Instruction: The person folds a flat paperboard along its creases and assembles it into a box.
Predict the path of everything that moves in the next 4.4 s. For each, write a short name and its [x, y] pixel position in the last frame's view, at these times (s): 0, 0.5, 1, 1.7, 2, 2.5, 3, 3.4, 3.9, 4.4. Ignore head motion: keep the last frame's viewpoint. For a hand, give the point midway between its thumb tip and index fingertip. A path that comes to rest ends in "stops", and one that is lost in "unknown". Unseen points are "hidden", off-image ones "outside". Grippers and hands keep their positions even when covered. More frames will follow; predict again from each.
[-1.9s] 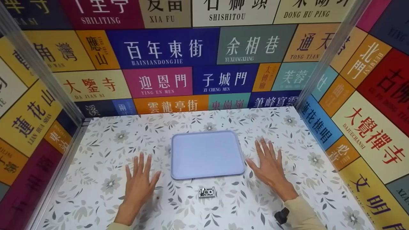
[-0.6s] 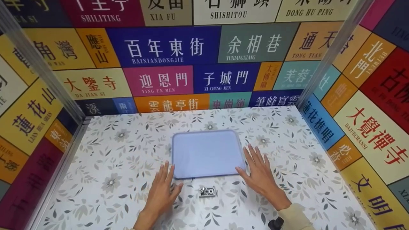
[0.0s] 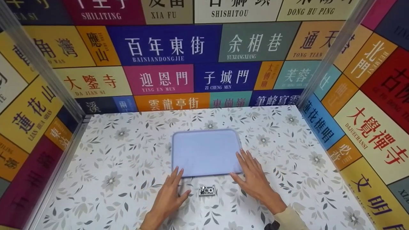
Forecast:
small black and silver metal part: [208, 190] [208, 190] [208, 190] [208, 190] [208, 190] [207, 190] [206, 190] [203, 186] [199, 180] [196, 174]
left hand: [190, 176] [195, 180] [199, 183] [204, 185] [206, 185] [206, 187] [206, 188] [204, 184] [202, 177] [200, 172]
right hand: [238, 160] [233, 164] [229, 169] [223, 173] [221, 175] [219, 177] [214, 178] [213, 177] [209, 174] [205, 171]

